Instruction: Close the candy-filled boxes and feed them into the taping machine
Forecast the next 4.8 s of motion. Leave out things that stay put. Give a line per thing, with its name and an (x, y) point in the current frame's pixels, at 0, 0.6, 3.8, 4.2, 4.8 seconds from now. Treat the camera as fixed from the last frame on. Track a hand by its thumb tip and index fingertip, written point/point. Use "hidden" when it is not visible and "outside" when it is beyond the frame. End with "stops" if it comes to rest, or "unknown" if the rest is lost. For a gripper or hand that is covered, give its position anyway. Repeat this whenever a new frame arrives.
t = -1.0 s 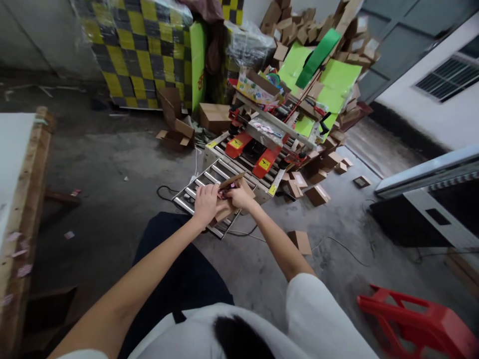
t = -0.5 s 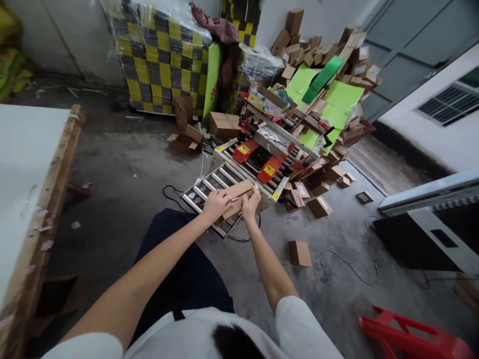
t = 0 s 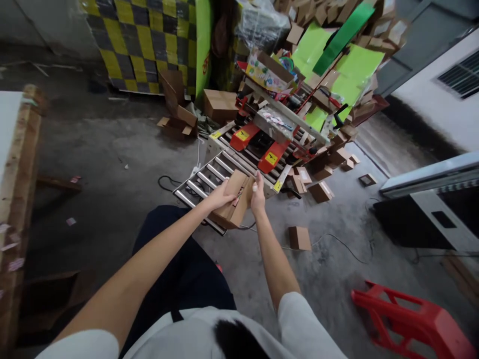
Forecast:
small cardboard candy box: hidden hidden (169, 208) (233, 197) (224, 200)
right hand: (253, 183)/(256, 171) (219, 218)/(232, 192) (202, 217)/(201, 212) (253, 204)/(255, 194) (235, 204)/(236, 191)

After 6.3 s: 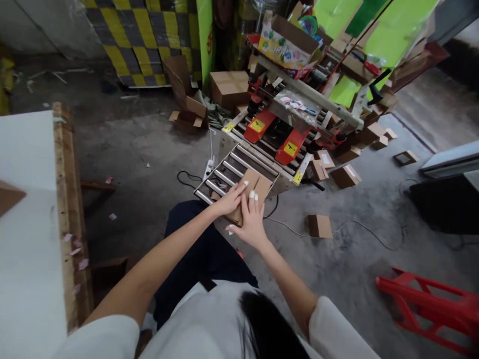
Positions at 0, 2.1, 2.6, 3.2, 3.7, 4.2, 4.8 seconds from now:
small cardboard candy box: (7, 196) hidden (153, 177) (256, 188) (251, 192) (248, 196) (253, 195)

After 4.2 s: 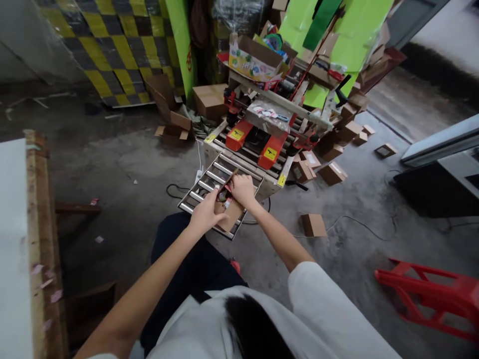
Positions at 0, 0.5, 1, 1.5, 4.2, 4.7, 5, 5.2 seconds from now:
small cardboard candy box: (228, 204) (234, 201) (232, 199) (244, 163) hidden hidden hidden hidden
small cardboard candy box: hidden hidden hidden hidden hidden hidden (211, 199) (225, 196)
left hand: (225, 212)/(216, 187) (227, 211)/(227, 195) (220, 199)/(229, 198) (193, 210)/(196, 211) unknown
right hand: (229, 181)/(232, 181) (232, 191)/(229, 190) (227, 197)/(235, 181) (235, 175)/(240, 157) unknown

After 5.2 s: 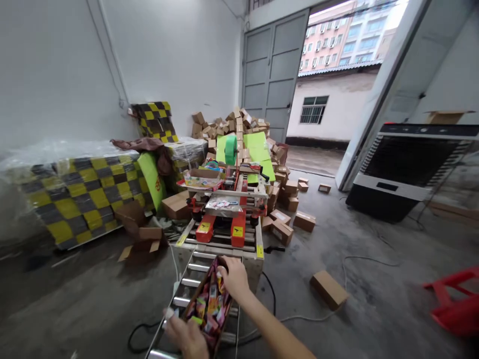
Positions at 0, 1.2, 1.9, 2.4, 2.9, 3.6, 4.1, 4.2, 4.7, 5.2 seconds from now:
small cardboard candy box: (210, 303) (216, 295) (217, 303) (216, 305) (215, 300) (222, 235) hidden hidden hidden hidden
right hand: (220, 266)/(221, 258) (222, 284)/(229, 267) (217, 292)/(219, 272) (216, 292)/(219, 272) outside/(206, 311) (202, 265)/(204, 252) (193, 331)/(187, 322) (190, 349)/(184, 335) outside/(191, 348) outside

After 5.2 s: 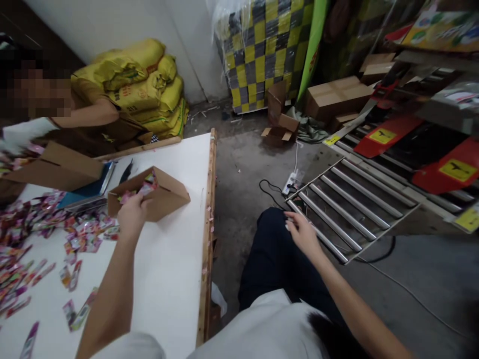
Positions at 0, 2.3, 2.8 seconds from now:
small cardboard candy box: (150, 196) (369, 221) (372, 207)
left hand: (150, 199)/(146, 203) (372, 222)/(384, 214) (362, 190)/(371, 182)
right hand: (288, 222)/(284, 215) (411, 212)/(400, 207) (375, 196)/(374, 198)

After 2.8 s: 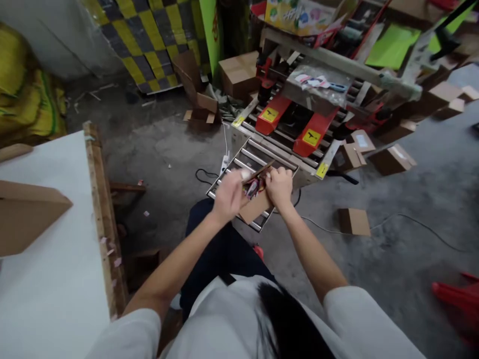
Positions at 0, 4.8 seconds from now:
small cardboard candy box: (27, 213) (266, 208)
left hand: (241, 182)/(249, 172) (232, 196)/(226, 182)
right hand: (268, 175)/(269, 176) (290, 180)/(286, 177)

